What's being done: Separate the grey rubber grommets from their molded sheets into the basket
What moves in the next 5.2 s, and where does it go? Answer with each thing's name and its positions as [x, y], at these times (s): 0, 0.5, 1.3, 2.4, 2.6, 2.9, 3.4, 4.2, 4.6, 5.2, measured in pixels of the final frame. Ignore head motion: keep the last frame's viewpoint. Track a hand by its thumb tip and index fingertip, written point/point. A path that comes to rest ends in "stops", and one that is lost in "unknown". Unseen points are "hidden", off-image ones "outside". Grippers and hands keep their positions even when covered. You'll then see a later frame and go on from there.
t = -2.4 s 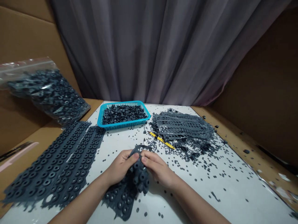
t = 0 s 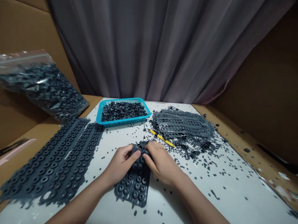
grey rubber grommet sheet: [135, 176] [138, 178] [138, 166] [135, 171] [136, 175] [133, 175] [133, 172] [131, 162] [137, 160] [130, 162]
left hand: [140, 150]/[136, 159] [141, 153]/[146, 157] [136, 143]/[141, 145] [137, 151]/[138, 154] [143, 159]/[143, 162] [141, 149]/[143, 159] [124, 134]/[127, 143] [134, 145]/[131, 155] [141, 153]/[132, 163] [126, 137]/[127, 145]
right hand: [143, 155]/[145, 157] [145, 153]/[148, 160] [132, 109]/[131, 111] [135, 151]/[142, 148] [137, 154]/[144, 159] [141, 153]/[147, 159] [164, 139]/[166, 151] [146, 153]/[147, 157] [142, 156]/[145, 159] [162, 140]/[165, 152]

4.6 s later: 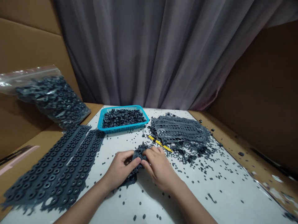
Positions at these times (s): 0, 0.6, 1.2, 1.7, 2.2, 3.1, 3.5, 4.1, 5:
grey rubber grommet sheet: [136, 163] [129, 166] [136, 154] [134, 156] [136, 170] [127, 153] [132, 155] [138, 163] [143, 180]
left hand: [140, 157]/[132, 166] [126, 142]/[127, 150] [139, 156]/[139, 161] [140, 158]/[136, 169] [138, 154]/[137, 161] [121, 140]/[122, 135] [129, 144]/[130, 137] [139, 157]/[139, 154] [141, 158]/[143, 158]
right hand: [141, 160]/[143, 163] [159, 144]/[162, 155] [146, 155]/[144, 158] [141, 159]/[146, 167] [143, 158]/[144, 165] [157, 144]/[153, 145] [155, 147]/[156, 144] [142, 161]/[146, 158] [147, 156]/[146, 159]

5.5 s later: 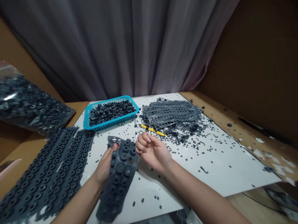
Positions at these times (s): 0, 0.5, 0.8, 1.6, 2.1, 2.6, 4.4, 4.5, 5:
grey rubber grommet sheet: [130, 160] [125, 150] [124, 149] [125, 154] [125, 150] [124, 146] [104, 134] [108, 133] [105, 137]
right hand: [148, 131]/[152, 141] [131, 151]/[132, 153] [129, 155]/[133, 158] [139, 118]/[142, 125] [99, 99]/[100, 99] [112, 112]/[114, 114] [111, 97]/[118, 113] [110, 99]/[117, 114] [111, 122]/[124, 118]

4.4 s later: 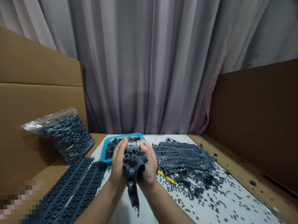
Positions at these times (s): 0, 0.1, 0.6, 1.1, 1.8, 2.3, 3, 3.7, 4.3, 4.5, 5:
grey rubber grommet sheet: [134, 165] [133, 165] [132, 168] [125, 192] [133, 192] [132, 183] [129, 188] [116, 166] [110, 157] [104, 144] [96, 140]
right hand: [141, 142]/[142, 152] [139, 143]/[141, 153] [137, 157]/[144, 156] [133, 171]/[148, 176] [144, 143]/[145, 157] [135, 156]/[143, 161] [134, 155]/[141, 166] [153, 134]/[148, 148] [133, 134]/[133, 136] [127, 138]/[128, 140] [126, 138]/[124, 137]

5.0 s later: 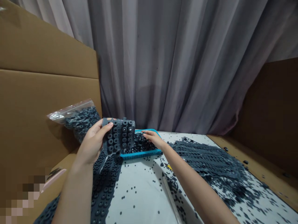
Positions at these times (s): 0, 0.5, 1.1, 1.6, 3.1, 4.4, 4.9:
grey rubber grommet sheet: [119, 136] [120, 137] [129, 137] [142, 149] [147, 158] [157, 182] [161, 178]
left hand: [114, 123]/[116, 119] [116, 122]/[117, 119] [125, 127]/[127, 120] [144, 140]/[149, 140] [143, 132]/[145, 131] [154, 169]/[152, 161] [160, 149]/[150, 147]
right hand: [143, 135]/[141, 133] [153, 150]/[144, 143] [142, 140]/[145, 138] [145, 147]/[151, 145] [181, 133]/[180, 145] [153, 163]/[166, 173] [163, 151]/[164, 158]

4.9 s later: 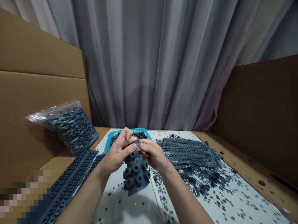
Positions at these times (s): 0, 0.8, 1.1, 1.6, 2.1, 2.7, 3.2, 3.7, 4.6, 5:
grey rubber grommet sheet: [136, 168] [138, 173] [138, 176] [134, 163] [131, 168] [149, 170] [144, 168] [141, 171] [138, 183] [136, 183]
left hand: [136, 143]/[128, 142] [135, 146]/[134, 141] [134, 156]/[136, 146] [132, 148]/[133, 143] [137, 162]/[140, 149] [143, 146]/[140, 151] [141, 141]/[141, 145] [147, 152]/[144, 149] [135, 166]/[134, 163] [133, 177]/[130, 170]
right hand: [140, 144]/[143, 151] [148, 133]/[149, 140] [136, 141]/[135, 139] [137, 135]/[135, 133] [134, 157]/[140, 159] [148, 144]/[150, 152] [158, 134]/[159, 144] [148, 150]/[157, 159] [134, 140]/[135, 139] [136, 156]/[136, 156]

